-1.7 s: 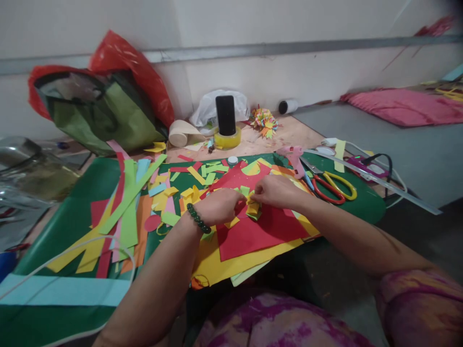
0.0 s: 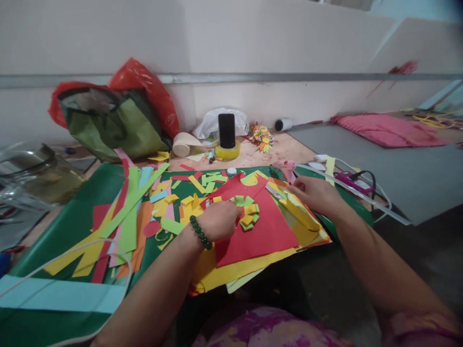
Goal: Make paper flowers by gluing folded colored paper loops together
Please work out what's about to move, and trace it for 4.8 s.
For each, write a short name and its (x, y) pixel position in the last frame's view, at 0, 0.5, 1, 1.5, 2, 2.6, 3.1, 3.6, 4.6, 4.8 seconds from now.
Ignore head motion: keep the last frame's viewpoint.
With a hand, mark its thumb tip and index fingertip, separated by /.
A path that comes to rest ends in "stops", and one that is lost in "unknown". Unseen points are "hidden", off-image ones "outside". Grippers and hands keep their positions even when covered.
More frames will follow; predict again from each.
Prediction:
pink hot glue gun: (287, 170) (290, 166) (295, 174) (264, 191) (261, 189) (263, 189) (261, 189) (280, 170) (283, 168) (283, 168)
right hand: (288, 185)/(292, 191) (288, 174)/(288, 176) (284, 188)/(276, 190) (261, 201)/(270, 204) (259, 200)/(262, 200) (259, 201)/(271, 203) (259, 201)/(268, 200) (270, 176)/(265, 179) (275, 198)/(286, 202) (250, 229)/(252, 228)

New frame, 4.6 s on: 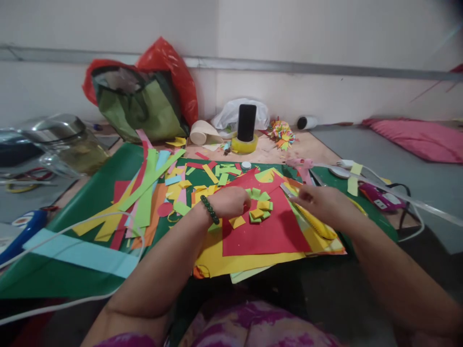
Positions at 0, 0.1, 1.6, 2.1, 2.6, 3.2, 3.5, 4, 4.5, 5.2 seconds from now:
folded yellow paper loop: hidden hidden hidden (205, 185) (258, 183) (251, 178) (288, 142) (263, 183) (255, 195) (257, 196)
right hand: (289, 197)/(299, 203) (259, 224)/(261, 223) (222, 184)/(219, 191) (210, 190)/(203, 184) (259, 183)/(257, 177) (254, 178)/(251, 172) (289, 143)/(292, 138) (264, 185)/(263, 177) (260, 191)/(254, 184) (261, 191)/(253, 186)

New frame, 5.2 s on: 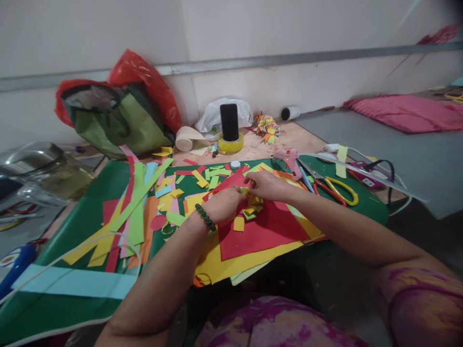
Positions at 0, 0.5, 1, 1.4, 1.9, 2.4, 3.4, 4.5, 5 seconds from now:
left hand: (235, 205)/(245, 204) (233, 205)/(245, 205) (232, 206)/(245, 206) (235, 207)/(245, 208) (229, 208)/(238, 211) (228, 207)/(235, 213) (230, 210)/(236, 214) (229, 209)/(230, 215) (227, 207)/(235, 209)
right hand: (253, 189)/(244, 185) (252, 191)/(245, 184) (251, 178)/(248, 178) (257, 192)/(250, 196) (254, 200)/(250, 203) (258, 199)/(253, 201) (256, 185)/(250, 188) (292, 175)/(307, 186) (284, 165)/(290, 170)

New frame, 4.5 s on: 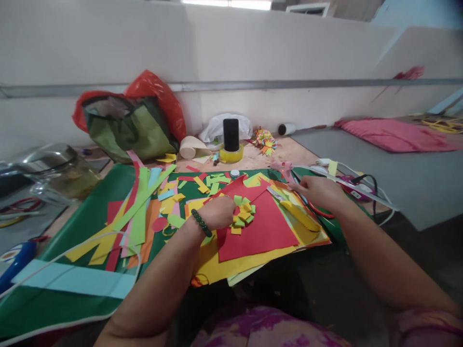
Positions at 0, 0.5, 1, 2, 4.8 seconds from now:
pink hot glue gun: (284, 170) (285, 169) (278, 176) (261, 193) hidden
right hand: (287, 184)/(301, 195) (280, 175)/(286, 181) unknown

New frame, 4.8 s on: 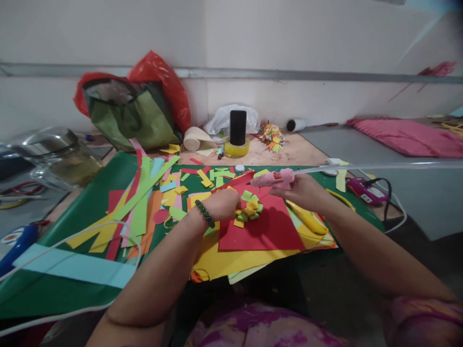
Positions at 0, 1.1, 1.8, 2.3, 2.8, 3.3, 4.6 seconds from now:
folded yellow paper loop: hidden hidden hidden hidden (186, 176) (250, 177) (247, 196)
left hand: (232, 212)/(236, 216) (231, 209)/(234, 216) (243, 216)/(244, 216) unknown

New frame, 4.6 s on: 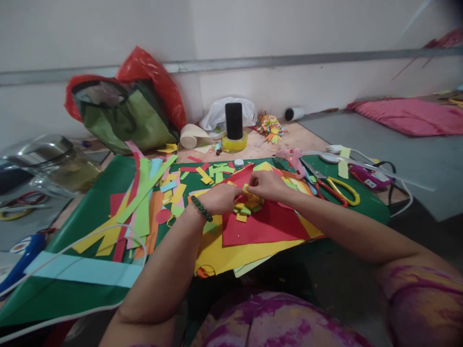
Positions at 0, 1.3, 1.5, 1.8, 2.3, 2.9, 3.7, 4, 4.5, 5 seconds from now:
yellow and green paper flower: (248, 202) (249, 203) (248, 202) (247, 201) (248, 202) (245, 200) (247, 200) (240, 191) (240, 195) (126, 146)
left hand: (232, 202)/(239, 203) (230, 204)/(244, 203) (231, 204)/(243, 204) (229, 202)/(238, 206) (230, 204)/(239, 206) (242, 198)/(238, 186) (243, 201)/(238, 189) (239, 188)/(231, 188) (238, 189)/(228, 186) (136, 148)/(135, 147)
right hand: (249, 188)/(251, 187) (252, 189)/(248, 184) (252, 187)/(249, 183) (254, 194)/(251, 197) (266, 180)/(255, 182) (276, 219)/(271, 212) (276, 220)/(269, 218) (278, 224)/(271, 221) (265, 136)/(230, 174) (328, 116)/(315, 140)

